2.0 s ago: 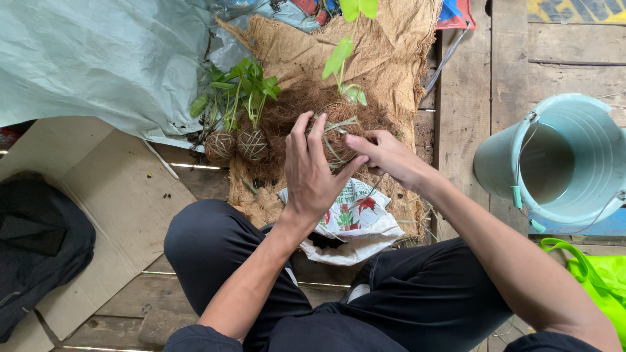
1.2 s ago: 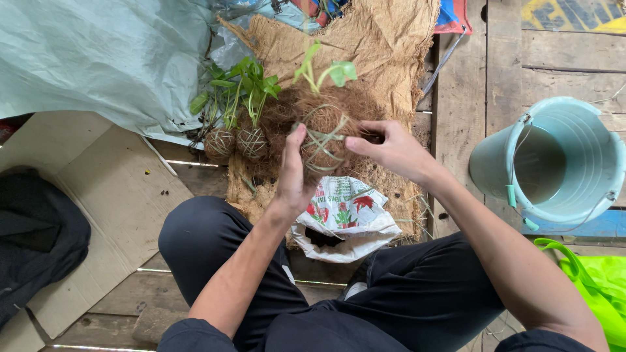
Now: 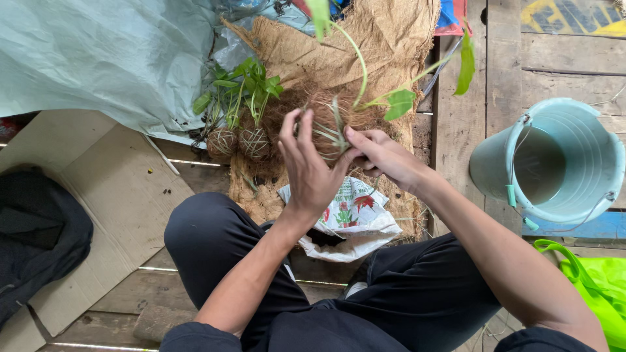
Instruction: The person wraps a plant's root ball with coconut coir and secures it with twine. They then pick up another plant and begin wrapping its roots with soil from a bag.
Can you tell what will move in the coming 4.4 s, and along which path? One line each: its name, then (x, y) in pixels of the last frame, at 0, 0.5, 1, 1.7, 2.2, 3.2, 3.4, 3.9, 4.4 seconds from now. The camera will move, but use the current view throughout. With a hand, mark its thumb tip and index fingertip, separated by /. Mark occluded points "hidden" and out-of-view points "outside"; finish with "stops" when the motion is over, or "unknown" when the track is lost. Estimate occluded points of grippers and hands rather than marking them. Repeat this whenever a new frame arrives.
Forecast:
leafy plant with coir-wrapped root ball: (331, 129) (351, 130) (314, 129) (326, 130) (341, 132) (296, 133) (304, 133) (331, 136) (356, 127)
pale green twine: (335, 132) (356, 134) (329, 127) (332, 127) (345, 131) (316, 125) (318, 128) (334, 136) (361, 124)
left hand: (360, 148)/(307, 110) (302, 128)/(335, 114) (294, 129)/(280, 114) (357, 153)/(307, 108) (273, 126)/(296, 103) (252, 134)/(269, 120) (265, 132)/(283, 114) (308, 138)/(300, 119) (301, 135)/(296, 116)
right hand: (350, 131)/(351, 155) (382, 118)/(371, 141) (355, 129)/(358, 133) (352, 132)/(354, 141) (375, 138)/(388, 126) (362, 126)/(355, 131) (361, 129)/(354, 129) (341, 149)/(358, 127) (376, 122)/(375, 142)

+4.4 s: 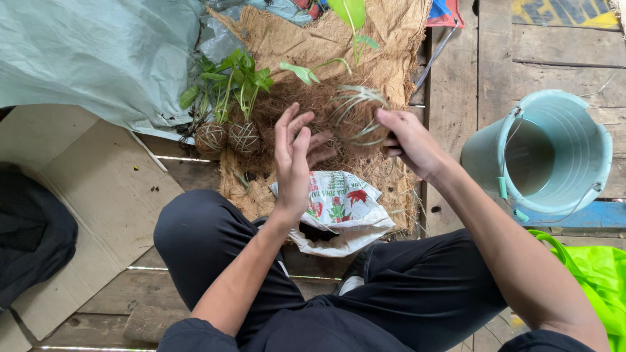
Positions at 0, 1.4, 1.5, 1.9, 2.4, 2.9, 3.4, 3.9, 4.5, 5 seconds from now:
leafy plant with coir-wrapped root ball: (358, 118) (334, 126) (344, 126) (344, 141) (329, 127) (353, 133) (323, 143) (308, 135) (308, 129) (334, 105)
pale green twine: (363, 115) (339, 128) (344, 121) (350, 142) (341, 123) (351, 131) (328, 140) (330, 119) (321, 132) (338, 105)
left hand: (303, 127)/(297, 106) (366, 151)/(302, 110) (376, 176)/(314, 117) (328, 139)/(343, 136) (347, 144)/(309, 105) (336, 143)/(301, 99) (302, 131)/(329, 127) (276, 127)/(302, 126) (289, 124)/(294, 114) (324, 138)/(306, 89)
right hand: (379, 114)/(377, 135) (349, 137)/(352, 154) (356, 131)/(361, 148) (369, 129)/(374, 148) (372, 122)/(369, 134) (366, 143)/(392, 122) (365, 141)/(366, 125) (393, 98)/(387, 97) (356, 150)/(344, 138) (343, 134)/(347, 111)

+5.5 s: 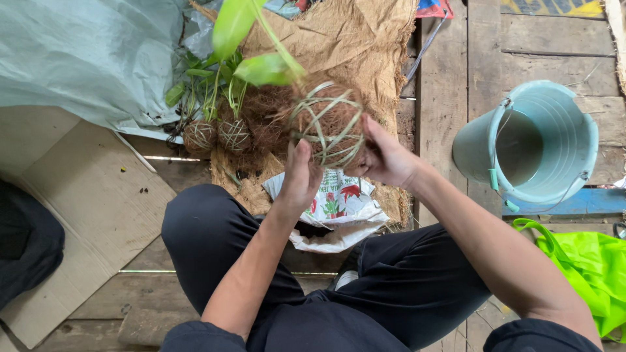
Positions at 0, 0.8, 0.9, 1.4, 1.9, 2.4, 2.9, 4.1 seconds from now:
leafy plant with coir-wrapped root ball: (328, 124) (315, 137) (320, 138) (329, 157) (312, 152) (310, 147) (332, 123) (281, 133)
pale green twine: (332, 125) (326, 137) (326, 141) (331, 158) (325, 146) (324, 139) (334, 123) (294, 128)
left hand: (301, 142)/(317, 123) (340, 156)/(303, 115) (349, 159)/(302, 113) (296, 137)/(320, 124) (298, 143)/(309, 139) (315, 142)/(298, 121) (353, 163)/(301, 112) (248, 131)/(271, 120)
right hand: (367, 115)/(342, 136) (368, 106)/(351, 137) (356, 125)/(353, 147) (349, 154)/(343, 147) (364, 125)/(363, 122) (350, 127)/(351, 124) (325, 152)/(351, 109) (320, 133)/(320, 115)

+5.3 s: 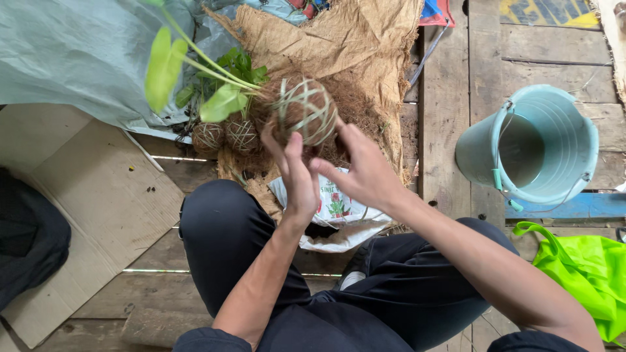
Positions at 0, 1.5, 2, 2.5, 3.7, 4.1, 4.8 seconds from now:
leafy plant with coir-wrapped root ball: (304, 111) (292, 122) (337, 154) (364, 183) (323, 154) (315, 153) (308, 134)
pale green twine: (310, 111) (311, 128) (370, 144) (380, 167) (332, 152) (322, 155) (319, 137)
left hand: (294, 137)/(277, 114) (291, 125)/(282, 109) (345, 156)/(338, 134) (355, 191)/(358, 154) (297, 153)/(326, 149) (277, 150)/(315, 139) (301, 151)/(290, 130)
right hand: (309, 166)/(328, 112) (340, 145)/(335, 151) (396, 106)/(389, 124) (388, 128)/(388, 124) (354, 156)/(343, 151) (344, 173)/(337, 163) (345, 171)/(346, 162)

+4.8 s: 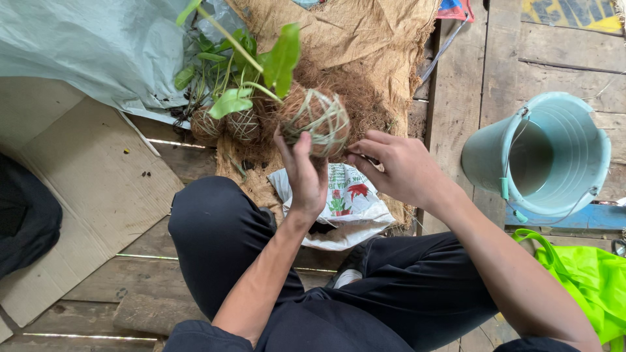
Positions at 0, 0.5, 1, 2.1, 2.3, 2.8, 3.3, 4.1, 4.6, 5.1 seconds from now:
leafy plant with coir-wrapped root ball: (314, 122) (311, 120) (339, 131) (360, 142) (356, 138) (347, 142) (331, 140) (325, 143) (328, 144) (332, 146)
pale green twine: (327, 126) (334, 136) (351, 140) (364, 140) (361, 137) (351, 142) (335, 138) (329, 141) (330, 143) (333, 146)
left hand: (307, 140)/(295, 118) (309, 129)/(283, 117) (342, 142)/(314, 125) (373, 153)/(343, 118) (375, 157)/(338, 117) (369, 160)/(329, 123) (355, 158)/(314, 124) (350, 161)/(307, 126) (349, 162)/(310, 127) (352, 159)/(315, 127)
right hand: (352, 163)/(353, 154) (370, 152)/(373, 145) (364, 141)/(363, 130) (379, 140)/(374, 129) (377, 138)/(373, 126) (367, 146)/(364, 131) (352, 146)/(356, 134) (346, 147)/(345, 134) (349, 160)/(340, 141) (345, 160)/(344, 145)

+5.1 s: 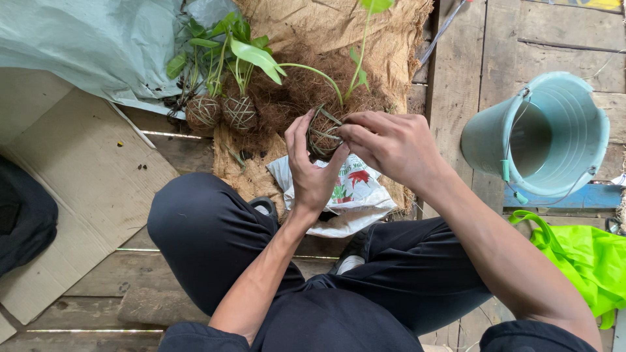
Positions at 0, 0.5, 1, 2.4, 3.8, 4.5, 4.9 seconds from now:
leafy plant with coir-wrapped root ball: (330, 132) (344, 139) (346, 130) (207, 106) (208, 110) (212, 121) (212, 121)
pale green twine: (331, 132) (353, 136) (346, 130) (205, 104) (209, 110) (215, 118) (215, 118)
left hand: (350, 145)/(311, 112) (344, 147)/(324, 114) (339, 141)/(319, 109) (208, 108)/(188, 102) (191, 109)/(193, 103) (307, 161)/(300, 148) (294, 207)/(293, 197)
right hand: (343, 146)/(342, 131) (387, 104)/(389, 96) (356, 166)/(363, 116) (219, 114)/(230, 107) (245, 113)/(245, 111) (319, 150)/(320, 152) (359, 214)/(341, 194)

